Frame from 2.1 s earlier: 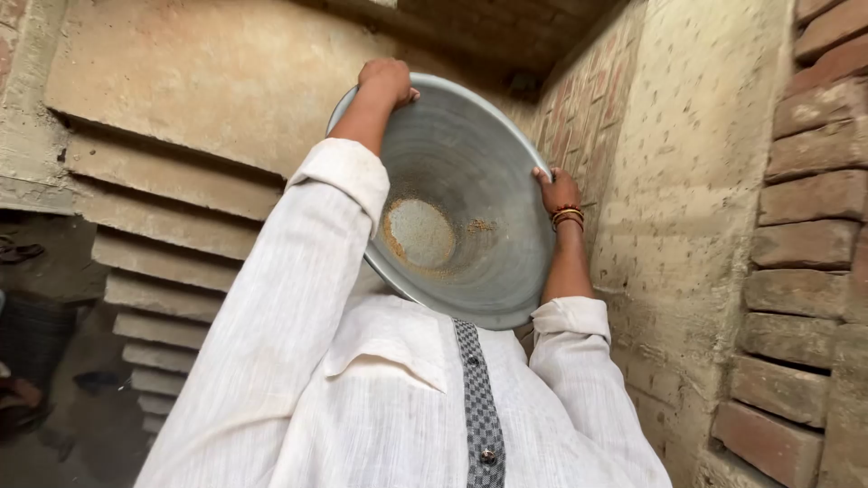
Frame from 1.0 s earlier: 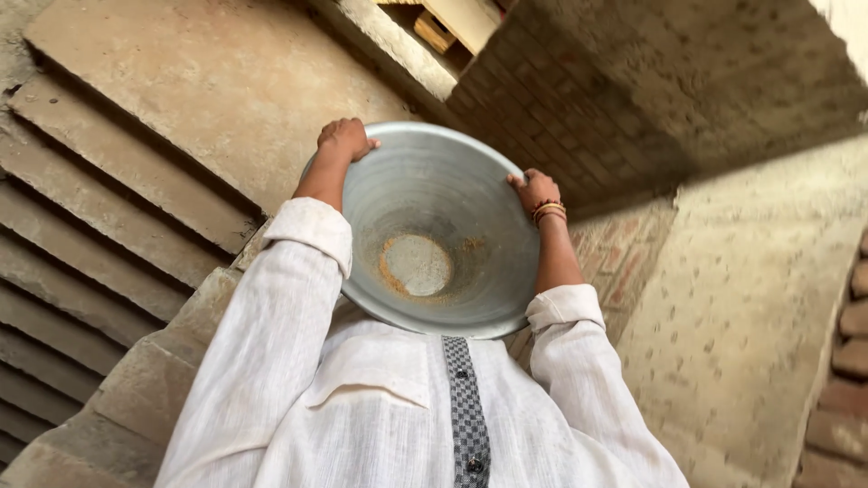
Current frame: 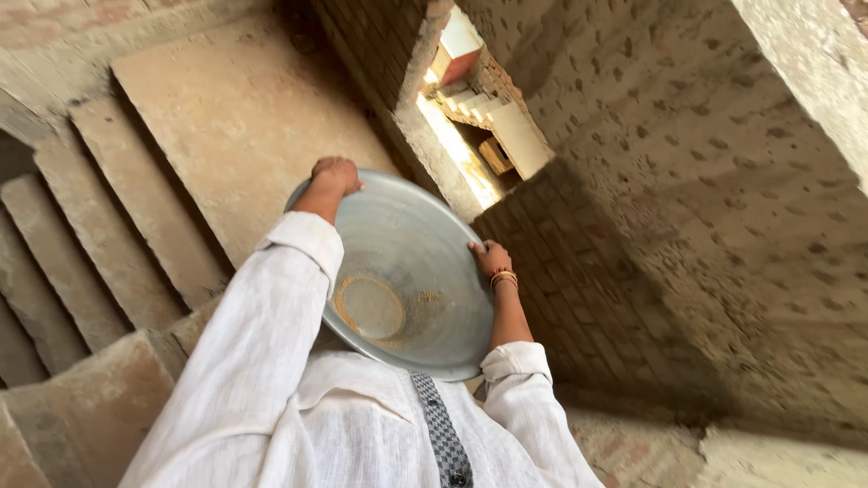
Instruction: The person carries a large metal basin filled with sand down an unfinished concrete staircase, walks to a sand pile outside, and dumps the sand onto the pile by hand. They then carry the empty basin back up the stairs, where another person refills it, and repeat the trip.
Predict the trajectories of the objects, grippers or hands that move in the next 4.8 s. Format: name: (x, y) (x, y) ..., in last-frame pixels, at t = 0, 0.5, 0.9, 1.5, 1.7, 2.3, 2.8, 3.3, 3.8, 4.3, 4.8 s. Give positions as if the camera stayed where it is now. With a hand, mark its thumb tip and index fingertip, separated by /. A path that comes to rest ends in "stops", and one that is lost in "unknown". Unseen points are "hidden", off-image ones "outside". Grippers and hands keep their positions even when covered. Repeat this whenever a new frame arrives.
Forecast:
empty light silver metal basin: (401, 277) (377, 192) (337, 156) (291, 71) (281, 62) (271, 32) (248, 33) (232, 52) (231, 54) (211, 56) (207, 49)
left hand: (363, 186)/(343, 176) (313, 116)/(294, 115) (256, 105)/(238, 113) (181, 34)/(161, 50) (176, 45)/(151, 51) (196, 26)/(202, 37) (228, 59)/(231, 69) (251, 94)/(243, 101) (225, 104)/(225, 106) (198, 101)/(179, 98) (265, 87)/(252, 85)
right hand: (469, 242)/(482, 246) (433, 132)/(453, 135) (376, 86)/(396, 89) outside (298, 3)/(311, 5) (337, 27)/(355, 31) (348, 45)/(343, 47) (327, 97)/(338, 112) (340, 125)/(348, 140) (319, 106)/(328, 122) (310, 83)/(317, 97)

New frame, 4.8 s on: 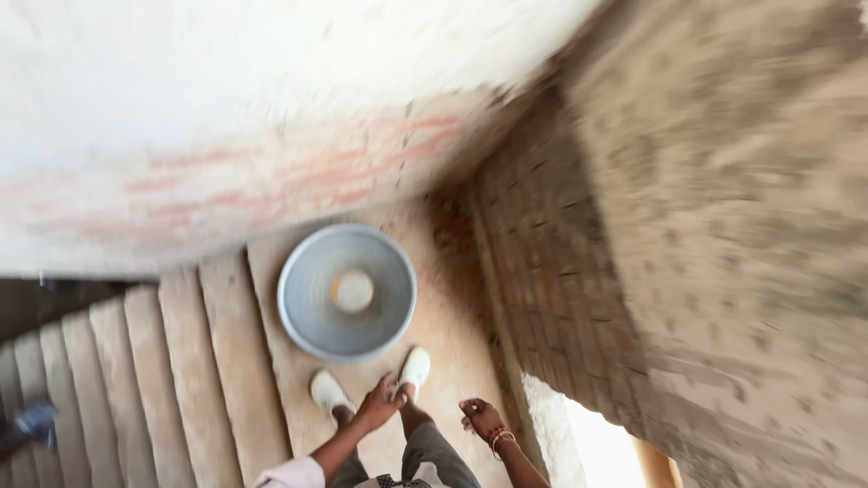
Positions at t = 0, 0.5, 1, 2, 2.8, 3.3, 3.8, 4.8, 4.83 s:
left hand: (405, 391)/(388, 363) (419, 277)/(418, 276) (493, 260)/(510, 285) (591, 458)/outside outside outside outside outside outside
right hand: (459, 401)/(460, 407) (517, 330)/(509, 338) (467, 351)/(505, 312) outside outside outside outside outside outside

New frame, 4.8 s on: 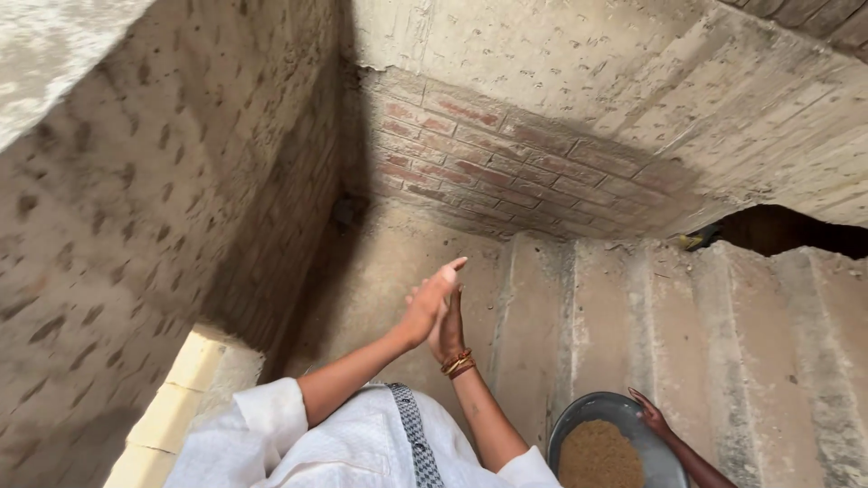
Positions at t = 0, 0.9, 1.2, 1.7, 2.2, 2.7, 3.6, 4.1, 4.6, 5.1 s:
dark grey metal basin of sand: (616, 454) (616, 454) (616, 454) (616, 454) (616, 454) (616, 454) (616, 454) (626, 456) (615, 470) (637, 453)
left hand: (438, 272)/(460, 263) (471, 218)/(500, 250) (502, 201)/(523, 241) (560, 319)/(569, 301) (627, 328)/(619, 357) (651, 366)/(661, 366) (607, 400)/(585, 418) (595, 392)/(570, 379) (589, 402)/(566, 402) (642, 374)/(617, 372)
right hand: (460, 287)/(435, 274) (450, 231)/(472, 206) (507, 258)/(516, 257) (643, 326)/(609, 285) (552, 346)/(585, 359) (689, 396)/(648, 353) outside outside outside outside

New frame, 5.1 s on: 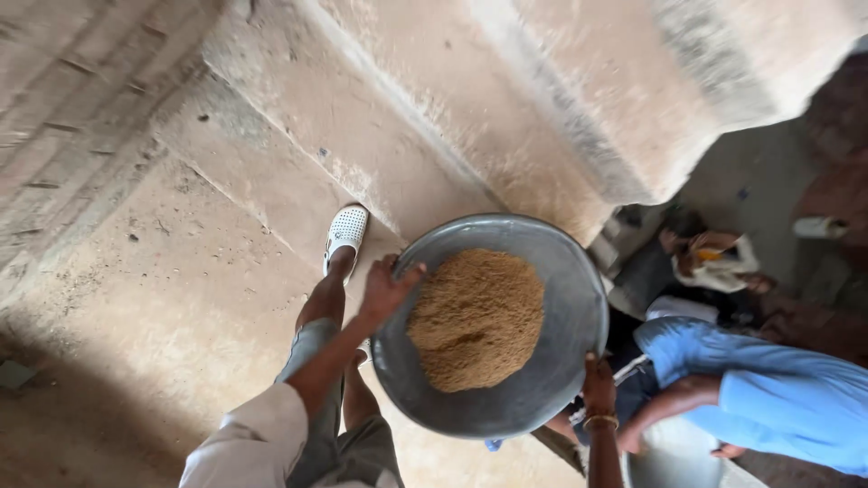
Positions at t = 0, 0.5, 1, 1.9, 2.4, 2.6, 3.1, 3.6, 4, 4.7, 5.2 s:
dark grey metal basin of sand: (488, 325) (399, 388) (298, 403) (326, 322) (339, 232) (354, 215) (443, 183) (495, 142) (581, 80) outside outside
left hand: (420, 267)/(404, 263) (277, 259)/(247, 253) (96, 322)/(82, 321) (176, 213)/(178, 215) (194, 85)/(196, 117) (235, 42)/(220, 65) outside outside outside outside outside
right hand: (589, 350)/(592, 356) (558, 447)/(540, 427) (491, 420)/(488, 399) (416, 190)/(447, 155) (460, 120)/(497, 112) (491, 101)/(530, 100) (628, 161)/(641, 181) (690, 147)/(680, 171) (821, 3)/(780, 63) outside outside

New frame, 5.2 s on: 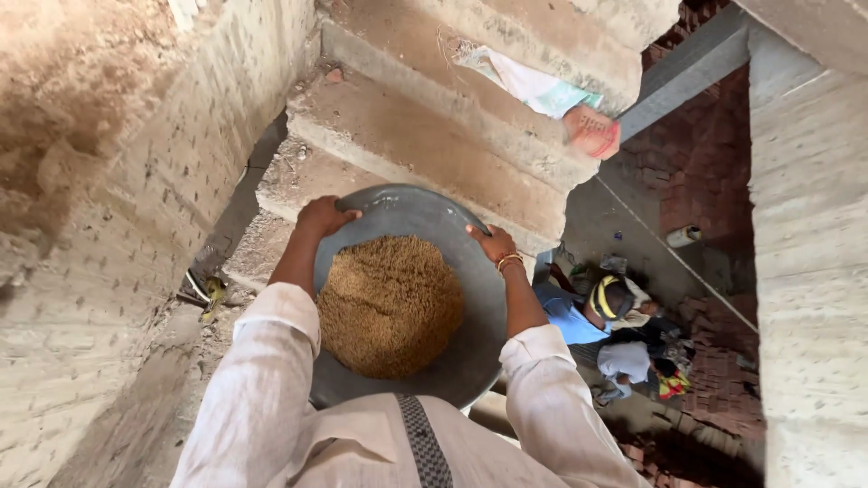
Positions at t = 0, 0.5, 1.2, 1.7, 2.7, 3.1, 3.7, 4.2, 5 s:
dark grey metal basin of sand: (401, 301) (443, 253) (481, 199) (474, 161) (519, 22) outside outside outside outside
left hand: (363, 215)/(342, 212) (419, 157)/(396, 152) (477, 93)/(449, 91) (445, 51)/(414, 51) outside outside outside outside outside
right hand: (467, 226)/(490, 222) (523, 191)/(534, 218) (565, 151)/(574, 182) (546, 90)/(554, 118) outside outside outside outside outside

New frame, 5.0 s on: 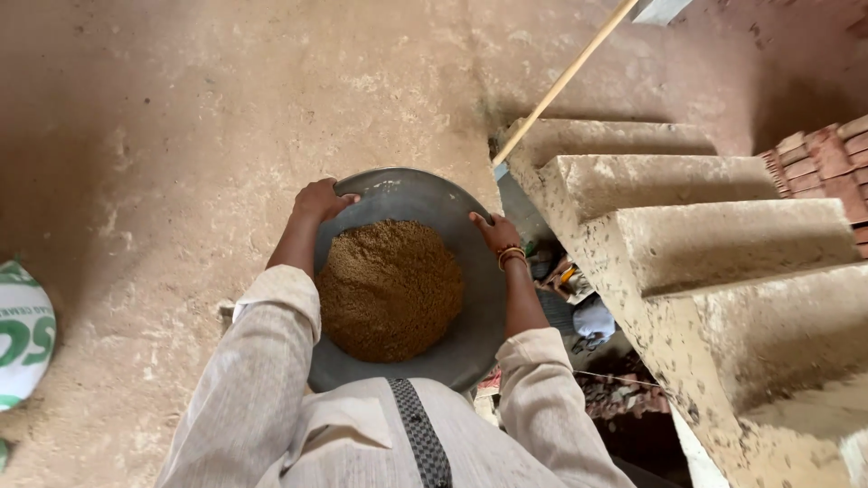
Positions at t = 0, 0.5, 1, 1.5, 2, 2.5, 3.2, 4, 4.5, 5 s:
dark grey metal basin of sand: (403, 285) (389, 237) (384, 165) (373, 7) outside outside outside outside outside outside
left hand: (361, 199)/(339, 197) (340, 135)/(318, 142) (318, 66)/(296, 76) outside outside outside outside outside outside outside
right hand: (471, 211)/(490, 223) (457, 157)/(475, 180) (441, 82)/(458, 105) outside outside outside outside outside outside outside

